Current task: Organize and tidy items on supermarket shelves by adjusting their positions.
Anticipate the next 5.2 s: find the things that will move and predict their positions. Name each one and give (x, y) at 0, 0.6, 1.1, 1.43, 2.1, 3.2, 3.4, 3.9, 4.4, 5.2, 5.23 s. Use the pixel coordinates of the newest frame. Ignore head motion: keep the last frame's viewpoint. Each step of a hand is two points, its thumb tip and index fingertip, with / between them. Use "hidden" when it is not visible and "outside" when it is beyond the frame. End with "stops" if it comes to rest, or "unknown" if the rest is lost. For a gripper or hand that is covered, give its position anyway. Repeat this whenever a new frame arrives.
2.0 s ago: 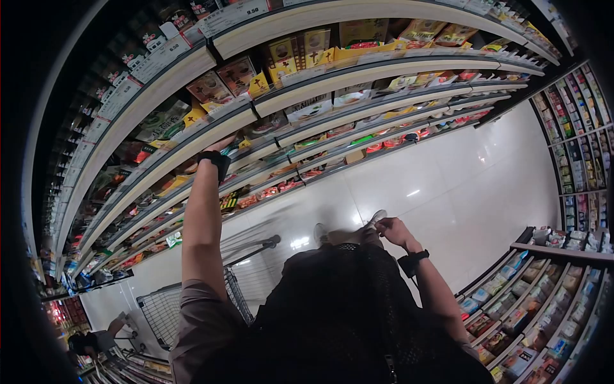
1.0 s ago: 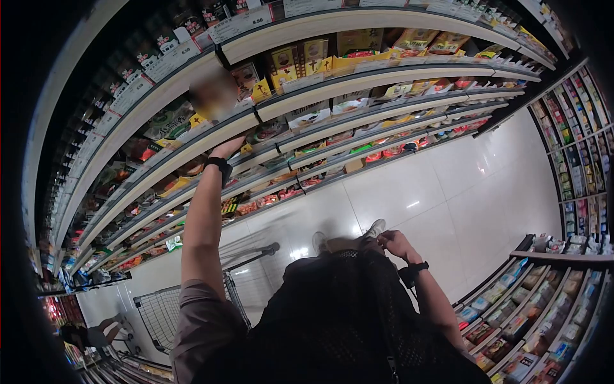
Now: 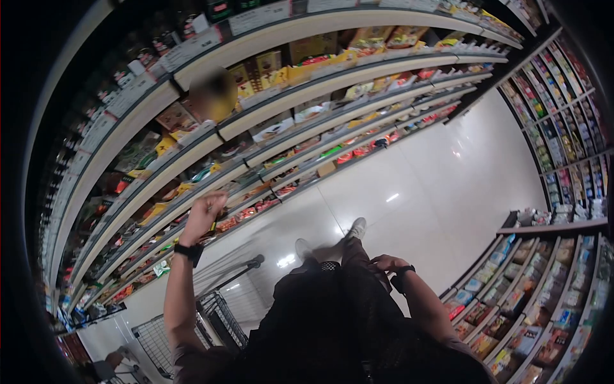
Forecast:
left hand: (223, 201)/(220, 208) (250, 293)/(241, 283) (350, 223)/(336, 200) (350, 118)/(333, 103) (340, 95)/(336, 100) (338, 100)/(334, 101) stops
right hand: (373, 266)/(371, 265) (399, 277)/(398, 271) (428, 258)/(425, 251) (428, 222)/(423, 217) (380, 106)/(376, 96) (365, 89)/(366, 93) (364, 92)/(363, 99) (363, 91)/(364, 95) (368, 98)/(368, 98) (362, 96)/(366, 98) (362, 96)/(365, 98)

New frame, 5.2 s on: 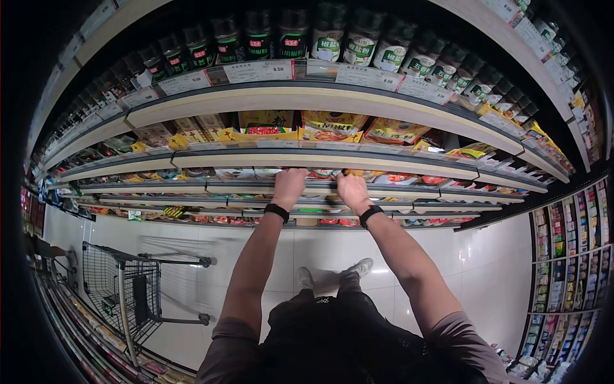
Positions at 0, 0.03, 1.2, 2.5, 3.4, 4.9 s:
yellow seasoning packet: (357, 173) (357, 173) (357, 173) (368, 175) stops
left hand: (304, 174)/(302, 176) (305, 174)/(302, 177) (318, 187)/(330, 169) (360, 188)/(362, 172) (370, 197)/(363, 174) (404, 188)/(402, 175)
right hand: (335, 179)/(341, 182) (335, 179)/(340, 181) (334, 179)/(337, 180) (386, 174)/(387, 173) (385, 181)/(389, 179) (411, 189)/(418, 174)

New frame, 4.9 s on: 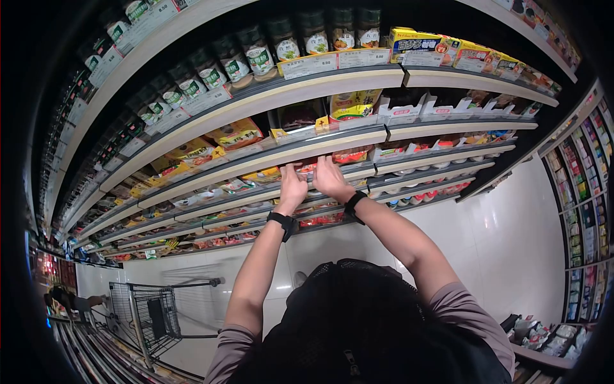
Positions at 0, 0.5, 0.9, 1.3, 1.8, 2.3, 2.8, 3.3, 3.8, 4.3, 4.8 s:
left hand: (301, 177)/(298, 164) (308, 190)/(309, 179) (307, 190)/(307, 179) (305, 173)/(297, 157) (302, 161)/(300, 153) (303, 168)/(294, 160) (298, 185)/(288, 160) (300, 179)/(301, 158) (298, 187)/(300, 156) (328, 188)/(329, 170) (334, 157)/(334, 159)
right hand: (315, 175)/(321, 157) (323, 185)/(324, 161) (326, 184)/(325, 165) (315, 173)/(318, 158) (309, 161)/(311, 153) (310, 162)/(312, 156) (317, 162)/(320, 161) (319, 165)/(322, 164) (328, 178)/(323, 156) (371, 162)/(377, 149) (371, 148)/(374, 149)

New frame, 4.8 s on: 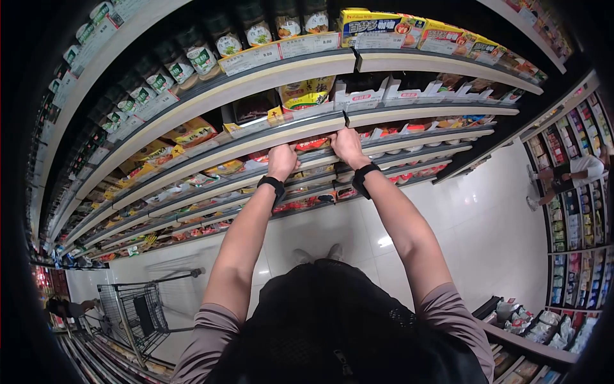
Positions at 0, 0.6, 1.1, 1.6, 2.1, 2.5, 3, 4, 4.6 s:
left hand: (293, 146)/(294, 148) (299, 147)/(293, 145) (296, 144)/(291, 146) (292, 144)/(288, 145) (294, 146)/(284, 142) (353, 151)/(356, 137) (361, 125)/(360, 117) (359, 135)/(358, 117) (363, 163)/(365, 129)
right hand: (332, 135)/(336, 136) (330, 139)/(329, 138) (330, 145)/(333, 143) (326, 144)/(330, 141) (345, 147)/(345, 138) (381, 201)/(377, 199) (397, 211)/(392, 210) (376, 122)/(376, 114) (374, 129)/(371, 127)

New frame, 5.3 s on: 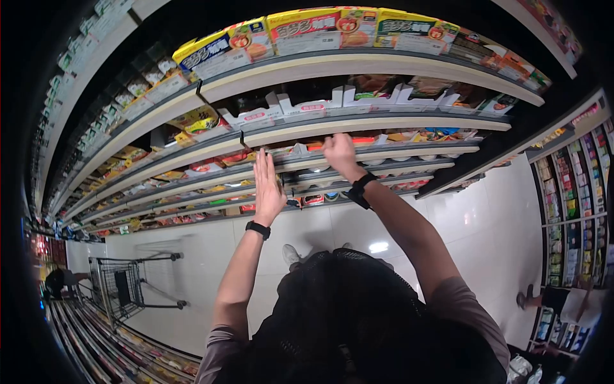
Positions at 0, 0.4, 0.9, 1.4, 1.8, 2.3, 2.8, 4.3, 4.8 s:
red-orange sauce packet with gold label: (314, 146) (314, 146) (314, 146) (320, 143) (318, 158) (341, 187) (348, 196) (326, 158) (318, 138)
left hand: (276, 186)/(270, 154) (287, 217)/(285, 190) (286, 227)/(289, 209) (298, 205)/(304, 188) (291, 168)/(294, 160) (324, 201)/(325, 191) (332, 196)/(341, 197) (319, 162)/(321, 154) (294, 157)/(298, 140)
right hand: (326, 139)/(328, 137) (332, 137)/(336, 132) (334, 133)/(336, 125) (341, 125)/(338, 134) (339, 135)/(338, 144) (356, 179)/(353, 192) (363, 186)/(356, 194) (346, 165)/(345, 158) (338, 140)/(330, 133)

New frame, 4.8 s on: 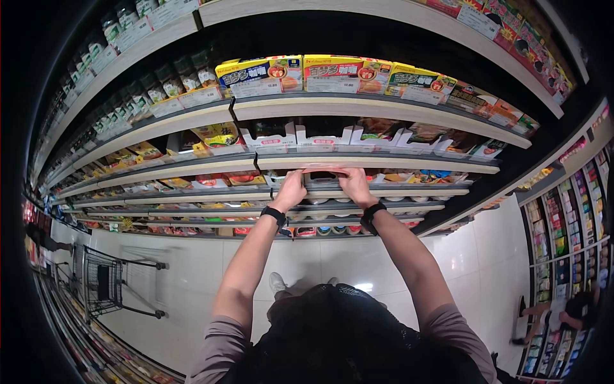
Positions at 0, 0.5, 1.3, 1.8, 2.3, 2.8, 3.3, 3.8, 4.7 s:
left hand: (299, 185)/(304, 170) (307, 176)/(306, 167) (307, 177)/(306, 169) (311, 171)/(307, 164) (304, 167)/(303, 169) (286, 225)/(287, 223) (268, 264)/(269, 262) (300, 256)/(302, 256) (356, 168)/(351, 161)
right hand: (340, 174)/(334, 167) (344, 175)/(346, 176) (339, 171)/(337, 162) (337, 173)/(336, 162) (338, 172)/(341, 161) (351, 196)/(347, 201) (369, 266)/(366, 264) (386, 315)/(386, 319) (422, 266)/(418, 267)

